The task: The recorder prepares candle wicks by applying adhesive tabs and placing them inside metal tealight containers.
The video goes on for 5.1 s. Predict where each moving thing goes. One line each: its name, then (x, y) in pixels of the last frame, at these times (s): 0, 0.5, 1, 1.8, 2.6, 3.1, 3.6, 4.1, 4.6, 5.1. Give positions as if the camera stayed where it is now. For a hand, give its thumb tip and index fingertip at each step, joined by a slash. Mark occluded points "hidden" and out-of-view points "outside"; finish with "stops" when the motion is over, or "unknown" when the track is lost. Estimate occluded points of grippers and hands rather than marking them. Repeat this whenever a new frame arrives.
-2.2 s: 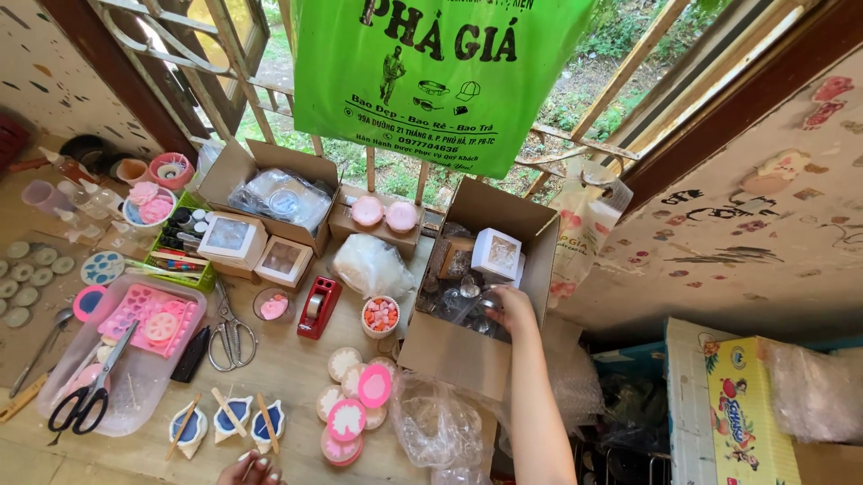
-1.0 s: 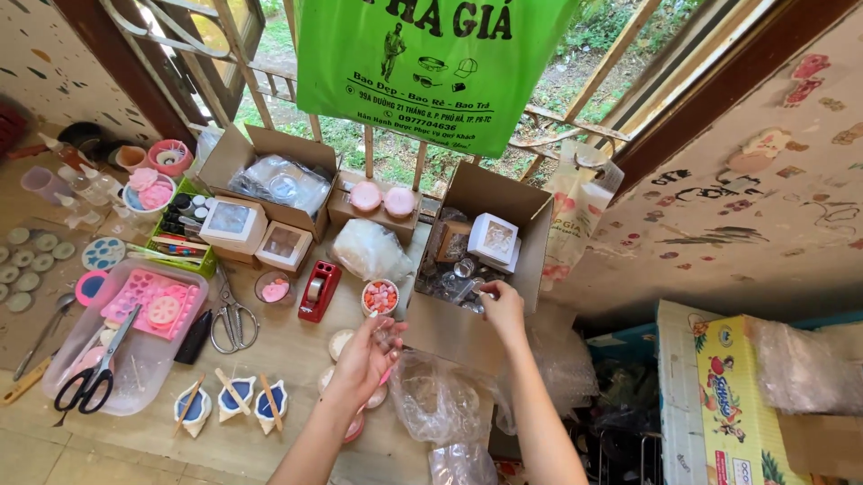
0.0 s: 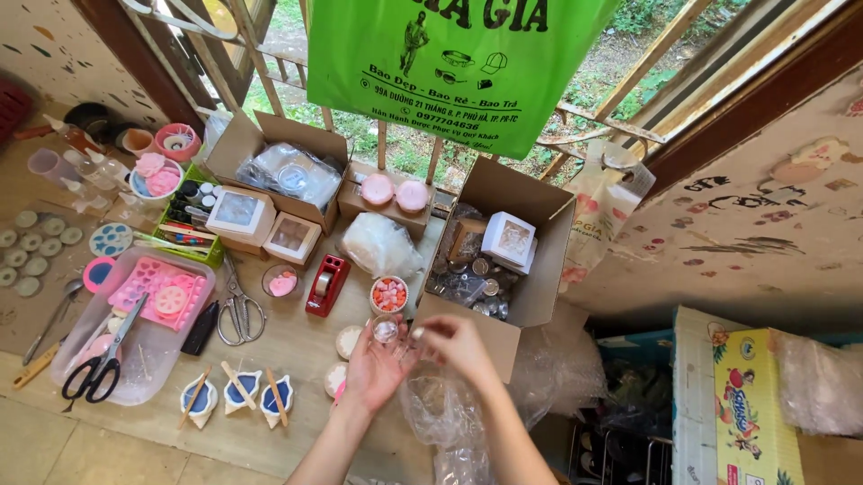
bunch of clear plastic tealight cups: (387, 333) (388, 345) (389, 356) (413, 351) (389, 355) (400, 360) (387, 367) (394, 362) (396, 352) (391, 352)
left hand: (369, 323)/(397, 316) (372, 337)/(400, 332) (373, 325)/(402, 313) (400, 321)/(436, 311) (375, 327)/(407, 315) (390, 330)/(425, 318) (384, 339)/(423, 331) (374, 330)/(412, 323) (375, 320)/(415, 314) (370, 317)/(412, 308)
right hand: (424, 332)/(422, 326) (451, 289)/(450, 262) (466, 283)/(464, 278) (473, 329)/(469, 316) (460, 281)/(464, 278) (443, 347)/(448, 343) (404, 376)/(397, 361) (490, 295)/(490, 296) (478, 285)/(509, 263) (487, 299)/(499, 292)

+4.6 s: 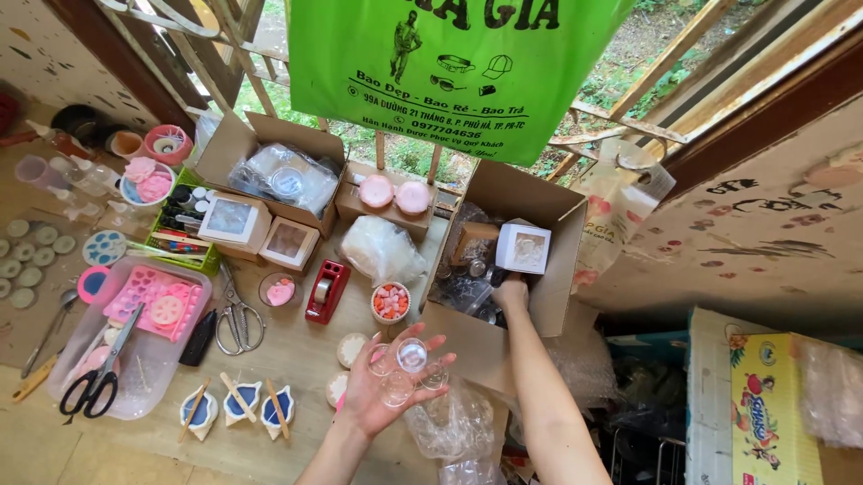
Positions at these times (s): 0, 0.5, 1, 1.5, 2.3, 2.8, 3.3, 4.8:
bunch of clear plastic tealight cups: (401, 368) (396, 369) (394, 394) (318, 473) outside outside outside outside
left hand: (378, 334)/(421, 327) (373, 332)/(418, 322) (365, 358)/(412, 347) (271, 447)/(320, 423) outside outside outside outside
right hand: (487, 285)/(520, 263) (497, 301)/(509, 293) (509, 364)/(493, 337) outside/(294, 465) (173, 365)/(187, 337) (138, 339)/(161, 329) (134, 345)/(163, 344) outside

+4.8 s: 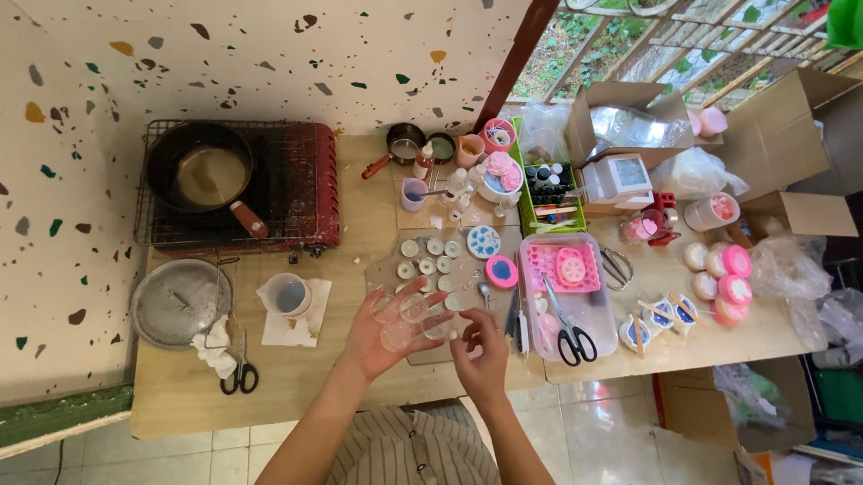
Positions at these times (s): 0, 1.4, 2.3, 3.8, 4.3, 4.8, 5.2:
long metal spoon: (487, 299) (487, 304) (452, 317) (302, 299) stops
bunch of clear plastic tealight cups: (406, 325) (395, 326) (329, 381) (356, 367) (405, 359) (422, 383) (407, 364)
left hand: (381, 284)/(425, 281) (378, 287)/(420, 286) (299, 347)/(342, 329) (337, 329)/(378, 319) (395, 314)/(431, 316) (429, 348)/(445, 358) (405, 337)/(422, 344)
right hand: (461, 335)/(466, 313) (484, 324)/(492, 325) (458, 323)/(452, 323) (466, 335)/(480, 314) (491, 329)/(500, 311) (433, 373)/(435, 348) (436, 345)/(452, 333)

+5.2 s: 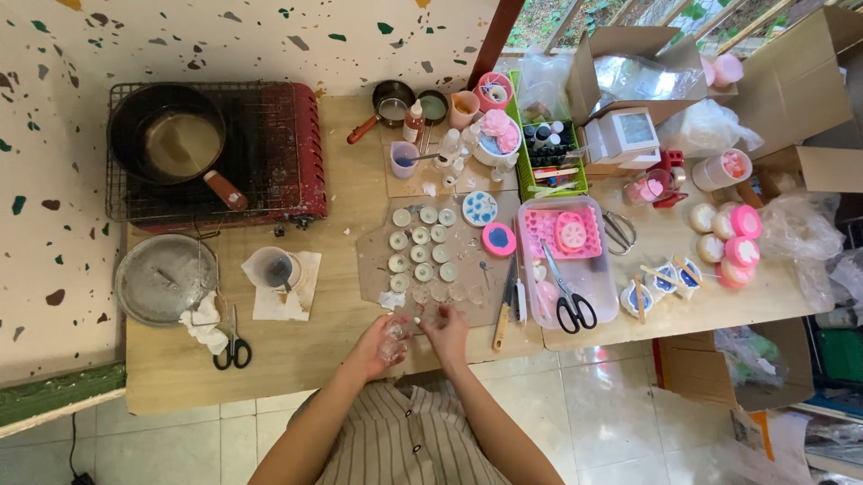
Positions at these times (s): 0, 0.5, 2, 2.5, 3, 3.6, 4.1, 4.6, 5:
pink bowl of wicks: (492, 92) (492, 92) (492, 92) (492, 92) (492, 92) (492, 92) (473, 86) (507, 66) (414, 207)
roll of white adhesive tape: hidden hidden hidden hidden hidden hidden hidden (509, 65) (421, 205)
bunch of clear plastic tealight cups: (395, 341) (412, 345) (444, 341) (441, 301) stops
left hand: (391, 315)/(409, 320) (405, 317)/(414, 320) (426, 301)/(455, 310) (377, 305)/(399, 303) (329, 332)/(350, 324) (368, 259)/(406, 246) unknown
right hand: (423, 321)/(440, 307) (423, 352)/(424, 341) (439, 350)/(439, 346) (475, 322)/(475, 313) (479, 313)/(484, 300) (389, 310)/(373, 273) (496, 86)/(500, 91) (518, 64)/(533, 74) (428, 193)/(439, 192)

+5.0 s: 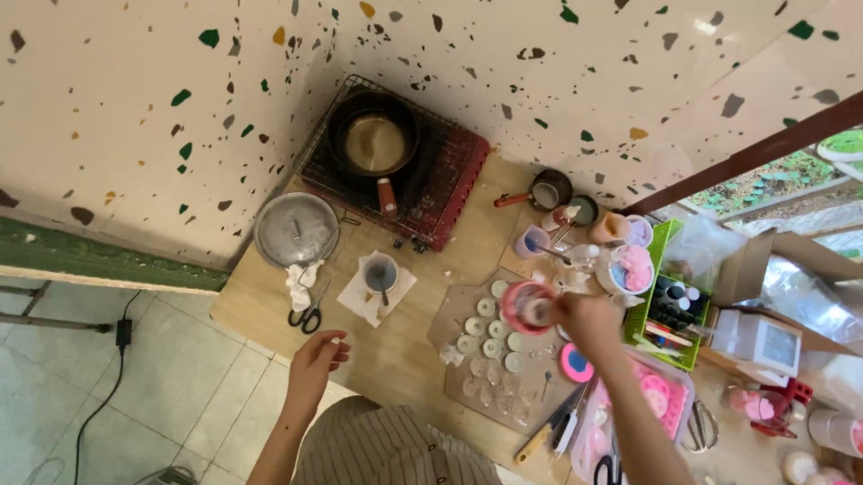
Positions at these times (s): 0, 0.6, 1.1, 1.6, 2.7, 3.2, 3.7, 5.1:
pink bowl of wicks: (529, 309) (408, 326) stops
roll of white adhesive tape: (535, 311) (411, 330) (406, 335) (363, 370) (329, 372) (385, 331) (452, 354) (472, 461)
candle wick with metal tab: hidden hidden hidden hidden (423, 324) (377, 384) (424, 433) (518, 478)
left hand: (332, 345)/(344, 337) (367, 369)/(374, 362) (381, 357)/(387, 348) (368, 365)/(373, 357) (317, 356)/(328, 347) (372, 319)/(390, 313) (444, 334)/(466, 342) (471, 471)/(500, 450)
right hand: (550, 306)/(559, 310) (417, 330)/(424, 323) (417, 337)/(423, 329) (431, 364)/(433, 358) (428, 331)/(425, 325) (387, 391)/(384, 383) (423, 433)/(424, 428) outside/(524, 479)

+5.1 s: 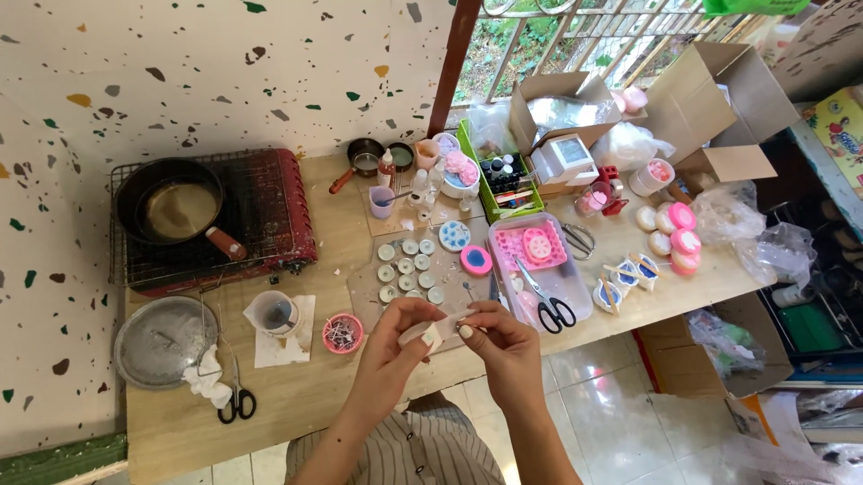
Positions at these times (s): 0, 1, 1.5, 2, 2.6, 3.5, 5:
roll of white adhesive tape: (419, 337) (419, 332) (427, 347) (417, 343) (418, 348) (403, 330) (353, 385)
candle wick with metal tab: (462, 327) (450, 321) (449, 327) (449, 321) (434, 338) (429, 317) (404, 325)
left hand: (423, 343)/(430, 313) (434, 337)/(428, 303) (443, 352)/(432, 313) (430, 344)/(426, 299) (422, 342)/(423, 311) (425, 313)/(420, 318) (353, 351)/(362, 348)
right hand: (466, 333)/(467, 324) (454, 329)/(454, 317) (454, 330)/(458, 322) (453, 328)/(453, 325) (445, 342)/(442, 335) (437, 324)/(434, 326) (405, 327)/(403, 328)

